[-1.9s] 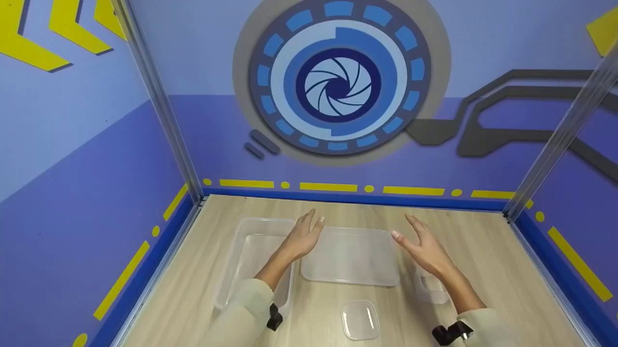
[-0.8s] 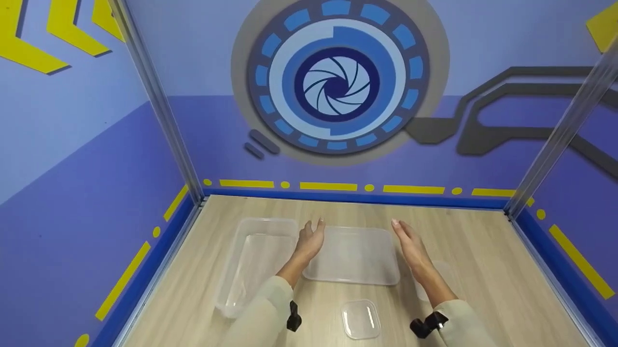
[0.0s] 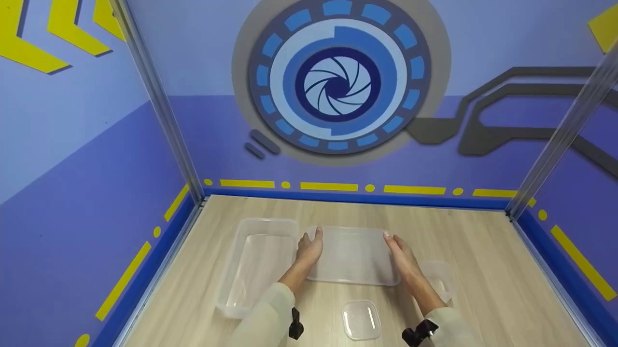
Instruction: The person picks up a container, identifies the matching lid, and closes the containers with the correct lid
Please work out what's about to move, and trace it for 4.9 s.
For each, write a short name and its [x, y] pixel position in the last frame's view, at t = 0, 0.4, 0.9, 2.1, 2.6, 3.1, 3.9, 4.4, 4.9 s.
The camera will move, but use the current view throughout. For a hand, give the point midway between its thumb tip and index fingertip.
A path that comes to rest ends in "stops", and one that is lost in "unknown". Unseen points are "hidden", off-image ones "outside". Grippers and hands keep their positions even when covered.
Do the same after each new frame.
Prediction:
large rectangular translucent lid: [351, 254] [351, 255] [350, 254] [350, 255] [350, 255] [355, 252] [357, 243] [355, 236] [353, 228]
left hand: [315, 234] [316, 238] [318, 244] [317, 247] [318, 246] [321, 238] [317, 228] [316, 226] [315, 222]
right hand: [394, 238] [392, 245] [390, 250] [389, 256] [389, 252] [392, 247] [398, 240] [404, 234] [408, 229]

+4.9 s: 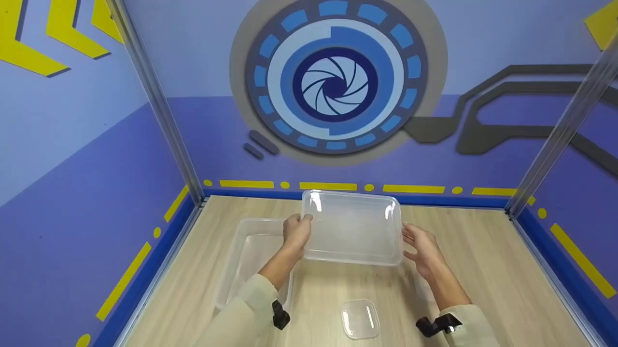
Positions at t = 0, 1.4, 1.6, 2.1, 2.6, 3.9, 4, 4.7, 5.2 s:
large rectangular translucent lid: [351, 227] [352, 216] [354, 214] [358, 214] [360, 214] [364, 218] [364, 218] [359, 216] [353, 223]
left hand: [313, 222] [302, 210] [303, 210] [307, 211] [309, 216] [313, 224] [313, 224] [306, 226] [300, 221]
right hand: [406, 228] [409, 214] [411, 213] [414, 214] [416, 214] [416, 219] [415, 218] [412, 221] [411, 225]

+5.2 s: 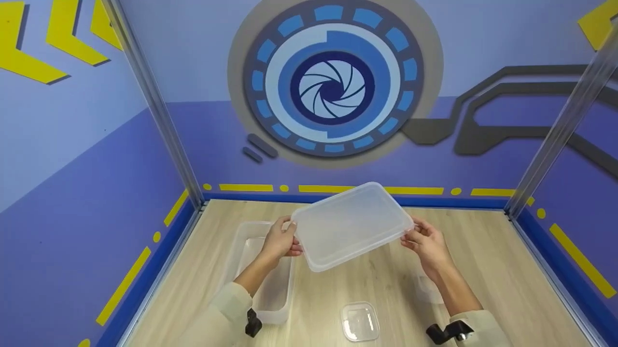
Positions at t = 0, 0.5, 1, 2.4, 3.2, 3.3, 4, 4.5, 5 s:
large rectangular translucent lid: [351, 226] [350, 230] [342, 234] [323, 246] [310, 247] [308, 248] [295, 251] [284, 252] [274, 254]
left hand: [298, 223] [293, 227] [292, 228] [289, 241] [276, 248] [275, 247] [265, 248] [254, 252] [242, 254]
right hand: [410, 227] [412, 229] [406, 227] [371, 231] [354, 233] [353, 234] [338, 240] [328, 242] [318, 244]

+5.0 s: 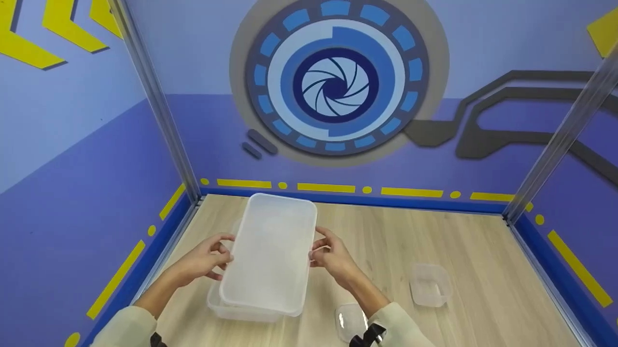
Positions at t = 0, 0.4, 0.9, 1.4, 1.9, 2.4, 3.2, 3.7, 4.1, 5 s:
large rectangular translucent lid: [270, 253] [267, 251] [258, 251] [252, 253] [250, 255] [250, 257] [252, 261] stops
left hand: [239, 251] [237, 246] [229, 250] [225, 255] [222, 256] [221, 257] [225, 260] stops
right hand: [316, 244] [312, 243] [301, 246] [294, 250] [291, 256] [288, 259] [289, 263] stops

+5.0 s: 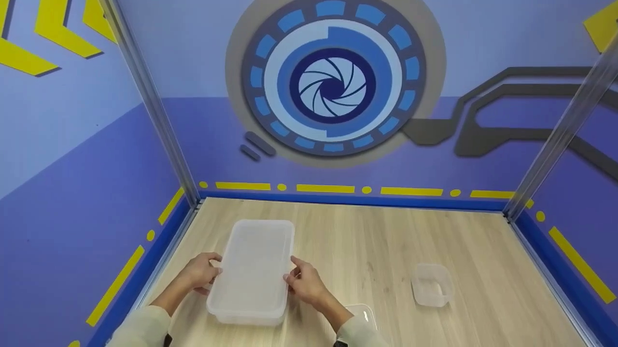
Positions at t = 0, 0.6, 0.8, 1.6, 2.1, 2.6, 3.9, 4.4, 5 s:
left hand: [225, 269] [226, 268] [226, 267] [227, 262] [263, 253] [286, 250] [323, 243] [332, 254] [345, 277]
right hand: [292, 270] [292, 270] [292, 269] [294, 270] [303, 268] [316, 261] [354, 254] [361, 260] [365, 278]

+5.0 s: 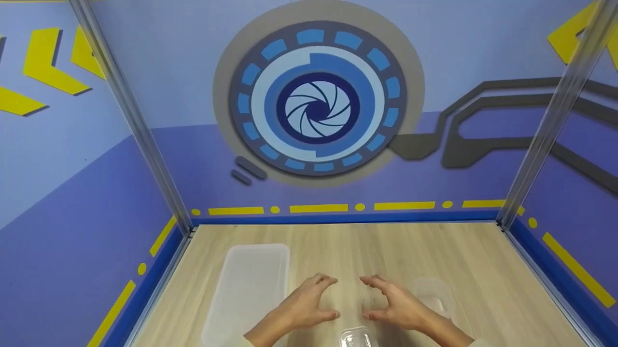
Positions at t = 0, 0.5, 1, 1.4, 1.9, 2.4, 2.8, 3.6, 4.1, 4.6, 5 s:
small square clear lid: [358, 341] [358, 341] [358, 341] [358, 330] [358, 330] [358, 337] [360, 338] [358, 329] [361, 312] [361, 301] [359, 289]
left hand: [343, 298] [351, 330] [357, 339] [357, 342] [356, 341] [358, 345] [359, 343] [352, 328] [351, 306] [352, 299] [352, 287]
right hand: [363, 298] [365, 327] [365, 336] [365, 338] [365, 339] [366, 343] [370, 342] [375, 325] [378, 306] [380, 295] [379, 289]

